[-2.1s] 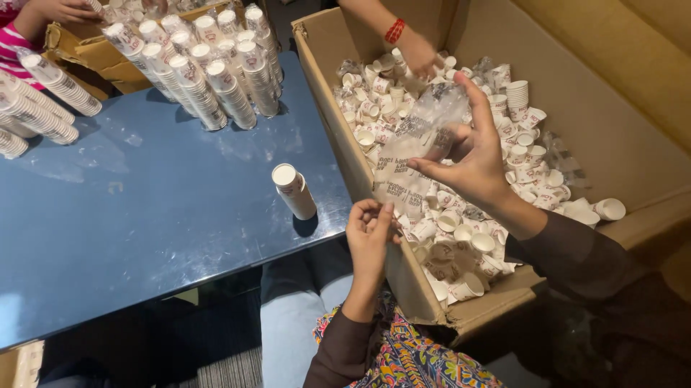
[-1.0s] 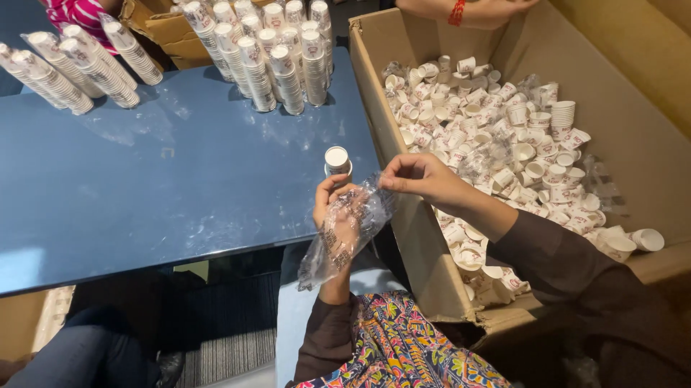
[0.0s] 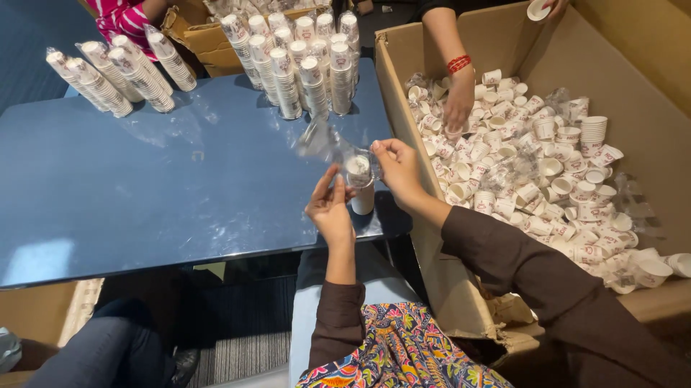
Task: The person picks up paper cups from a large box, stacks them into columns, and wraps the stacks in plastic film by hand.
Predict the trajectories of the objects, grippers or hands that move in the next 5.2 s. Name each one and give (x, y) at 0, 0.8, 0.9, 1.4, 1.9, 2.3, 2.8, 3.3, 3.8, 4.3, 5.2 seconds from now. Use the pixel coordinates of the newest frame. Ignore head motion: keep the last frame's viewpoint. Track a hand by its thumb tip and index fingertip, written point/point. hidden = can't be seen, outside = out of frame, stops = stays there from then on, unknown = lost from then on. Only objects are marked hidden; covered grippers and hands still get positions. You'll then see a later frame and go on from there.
clear printed plastic sleeve: (337, 153) (340, 211) (362, 232) (487, 273) (453, 278) (430, 278) (429, 288) (413, 273) (422, 283) (414, 275) (370, 204)
tall stack of paper cups: (360, 183) (342, 211) (363, 229) (491, 278) (452, 283) (427, 282) (426, 292) (413, 277) (421, 287) (413, 276) (370, 204)
left hand: (341, 178)/(333, 165) (354, 218)/(350, 210) (370, 215)/(354, 196) (407, 227)/(413, 209) (417, 223)/(422, 217) (403, 218)/(420, 227) (418, 229)/(419, 244) (375, 219)/(393, 223) (387, 223)/(390, 223) (363, 216)/(382, 230) (396, 224)/(373, 206)
right hand: (375, 143)/(371, 151) (362, 184)/(362, 188) (373, 180)/(370, 184) (445, 191)/(442, 205) (452, 187)/(443, 201) (430, 198)/(427, 205) (408, 202)/(410, 205) (432, 198)/(425, 206) (412, 213)/(415, 225) (412, 217)/(403, 209) (391, 237)/(390, 209)

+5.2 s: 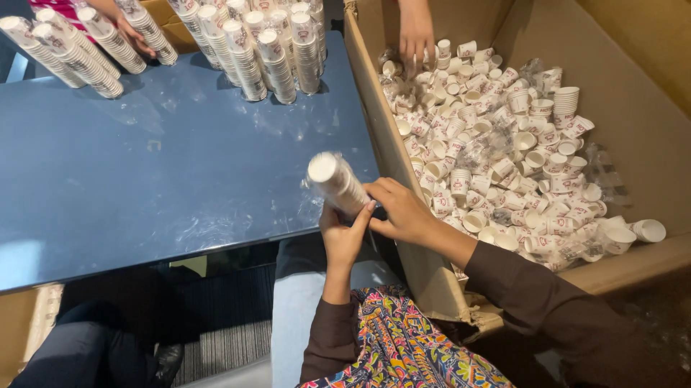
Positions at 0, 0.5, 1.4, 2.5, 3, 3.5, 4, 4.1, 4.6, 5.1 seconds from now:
clear printed plastic sleeve: (339, 185) (217, 140) (210, 118) stops
tall stack of paper cups: (339, 185) (217, 140) (210, 118) stops
short stack of paper cups: hidden hidden hidden (451, 180) (459, 169) (442, 168) (463, 163) (458, 167) (467, 187) (481, 191)
left hand: (370, 204)/(345, 187) (248, 158)/(214, 153) (495, 246)/(497, 232) (458, 182)/(454, 165) (451, 181)/(445, 164) (442, 180)/(449, 175) (455, 183)/(437, 159) (450, 179)/(434, 159) (473, 185)/(469, 168) (493, 191)/(483, 166)
right hand: (364, 218)/(363, 190) (450, 143)/(450, 127) (417, 188)/(413, 184) (441, 210)/(437, 198) (477, 155)/(490, 162) (462, 174)/(463, 167) (469, 174)/(478, 156) (470, 172)/(478, 155) (471, 180)/(475, 175) (472, 188)/(477, 181)

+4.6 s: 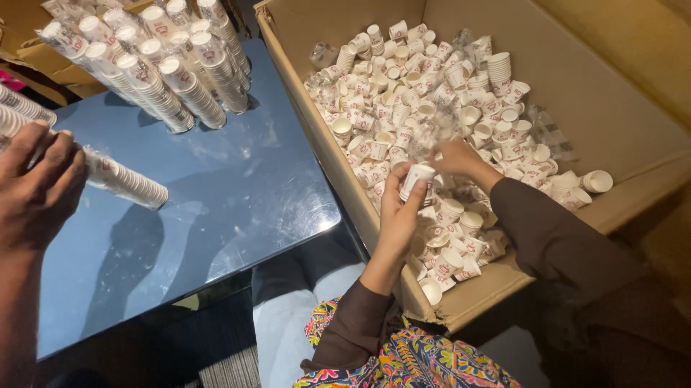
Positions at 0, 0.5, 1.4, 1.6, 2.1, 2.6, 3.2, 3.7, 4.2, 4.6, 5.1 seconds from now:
short stack of paper cups: (417, 183) (428, 188) (401, 182) (408, 181) (397, 182) (390, 175) (387, 179) (393, 178) (404, 180) (398, 180) (397, 180)
white printed paper cup: hidden hidden (418, 145) (415, 151) (401, 154) hidden hidden hidden hidden hidden hidden
left hand: (421, 180)/(416, 163) (439, 186)/(425, 162) (408, 183)/(395, 165) (405, 182)/(392, 164) (382, 180)/(375, 161) (385, 178)/(378, 158) (383, 184)/(376, 171) (390, 183)/(385, 165) (405, 182)/(395, 164) (396, 181)/(387, 166) (394, 182)/(385, 166)
right hand: (429, 165)/(432, 159) (430, 175)/(433, 167) (430, 162)/(410, 134) (426, 168)/(405, 140) (407, 167)/(373, 165) (400, 178)/(375, 134) (413, 180)/(410, 173) (442, 135)/(412, 143) (419, 155)/(397, 145) (422, 213)/(417, 216) (448, 132)/(425, 125)

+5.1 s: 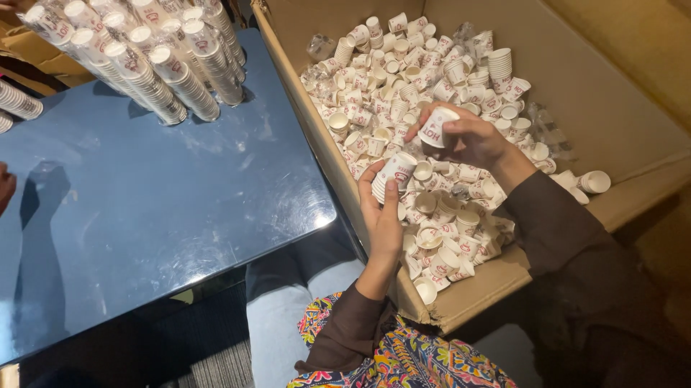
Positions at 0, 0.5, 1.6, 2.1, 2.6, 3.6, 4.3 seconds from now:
short stack of paper cups: (394, 178) (402, 178) (416, 186) (418, 188) (437, 199) (447, 209) (410, 191)
white printed paper cup: (437, 127) (406, 162) hidden hidden hidden hidden hidden
left hand: (392, 180)/(383, 163) (408, 181)/(409, 176) (416, 184)/(414, 173) (419, 186)/(415, 175) (434, 199)/(439, 185) (448, 208)/(446, 193) (405, 187)/(401, 176)
right hand: (447, 129)/(425, 122) (417, 167)/(383, 167) (449, 146)/(452, 135) (437, 195)/(427, 195) (437, 216)/(426, 203) (420, 211)/(410, 197) (438, 140)/(418, 140)

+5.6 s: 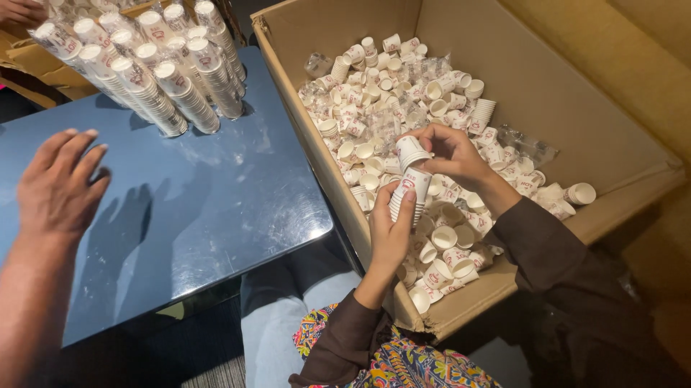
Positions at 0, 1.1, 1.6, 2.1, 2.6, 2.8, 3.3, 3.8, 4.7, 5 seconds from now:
short stack of paper cups: (410, 196) (410, 198) (418, 201) (393, 195) (414, 212) (413, 198) (415, 198) stops
left hand: (410, 193)/(407, 186) (415, 193)/(413, 183) (421, 193)/(415, 178) (388, 193)/(393, 182) (415, 195)/(417, 185) (415, 193)/(414, 179) (417, 194)/(417, 181) (419, 194)/(418, 189) (419, 196)/(412, 176) (421, 197)/(412, 177)
right hand: (422, 165)/(430, 151) (400, 193)/(396, 182) (432, 172)/(417, 167) (403, 218)/(398, 196) (429, 162)/(402, 147) (438, 166)/(397, 158) (405, 206)/(394, 196) (444, 167)/(431, 152) (427, 215)/(415, 204) (423, 210)/(418, 205)

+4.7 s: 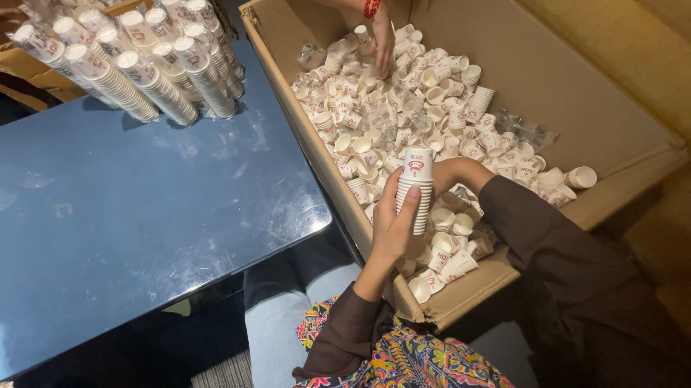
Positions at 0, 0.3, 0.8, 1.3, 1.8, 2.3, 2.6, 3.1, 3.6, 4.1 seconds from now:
short stack of paper cups: (415, 191) (416, 192) (415, 190) (417, 189) (420, 189) (419, 191) (418, 191) (419, 193) (419, 193) (399, 188)
white printed paper cup: hidden hidden hidden hidden hidden hidden hidden hidden (437, 133) (420, 148)
left hand: (415, 188)/(408, 168) (417, 190)/(408, 169) (417, 187)/(410, 167) (418, 186)/(413, 168) (420, 186)/(415, 168) (421, 187)/(413, 166) (419, 188)/(410, 167) (421, 189)/(415, 172) (420, 189)/(415, 172) (393, 188)/(394, 169)
right hand: (424, 207)/(412, 197) (420, 202)/(415, 197) (426, 174)/(426, 172) (496, 83)/(489, 84) (489, 100)/(539, 36) (419, 184)/(416, 173) (411, 183)/(406, 173) (401, 175)/(396, 165) (442, 135)/(422, 127) (424, 157)/(405, 144)

